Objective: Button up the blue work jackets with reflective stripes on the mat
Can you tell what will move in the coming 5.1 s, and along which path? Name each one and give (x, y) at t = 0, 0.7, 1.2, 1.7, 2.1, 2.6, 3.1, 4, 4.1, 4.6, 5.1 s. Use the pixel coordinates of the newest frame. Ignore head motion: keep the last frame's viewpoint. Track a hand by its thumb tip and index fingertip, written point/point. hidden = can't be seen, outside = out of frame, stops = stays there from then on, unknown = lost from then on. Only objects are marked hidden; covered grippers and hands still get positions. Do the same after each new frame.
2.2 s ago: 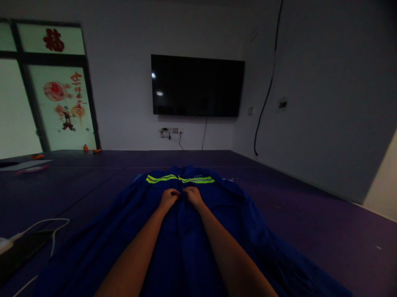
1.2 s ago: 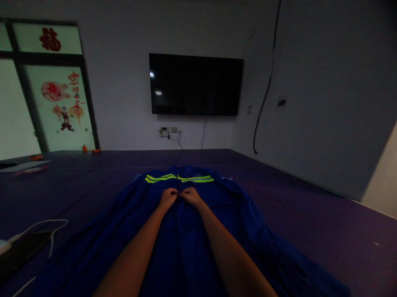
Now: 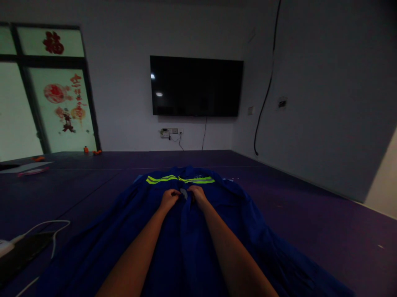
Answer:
right hand: (189, 189)/(189, 192) (185, 189)/(186, 191) (181, 192)/(183, 198) (180, 195)/(181, 198) (180, 193)/(182, 197) (181, 192)/(182, 196) (180, 194)/(180, 196) (178, 196)/(182, 197) stops

